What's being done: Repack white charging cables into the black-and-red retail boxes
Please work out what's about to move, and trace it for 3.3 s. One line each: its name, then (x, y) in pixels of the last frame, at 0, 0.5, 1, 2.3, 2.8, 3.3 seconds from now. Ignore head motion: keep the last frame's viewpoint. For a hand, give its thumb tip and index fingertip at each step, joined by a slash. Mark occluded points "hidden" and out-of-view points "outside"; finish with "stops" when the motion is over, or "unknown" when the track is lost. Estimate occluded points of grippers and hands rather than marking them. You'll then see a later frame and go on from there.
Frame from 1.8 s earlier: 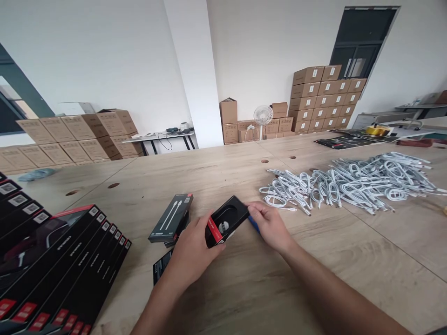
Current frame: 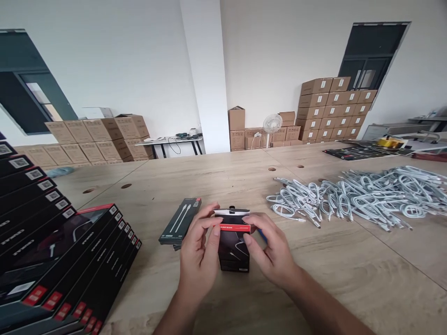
black-and-red retail box: (234, 246) (234, 256) (235, 257) (232, 253) (134, 236) outside
left hand: (218, 228)/(222, 223) (216, 239)/(226, 234) (216, 240)/(228, 238) (220, 240)/(227, 222) unknown
right hand: (249, 235)/(243, 221) (250, 233)/(244, 229) (249, 235)/(244, 236) (249, 243)/(240, 217) (147, 207)/(151, 196) outside

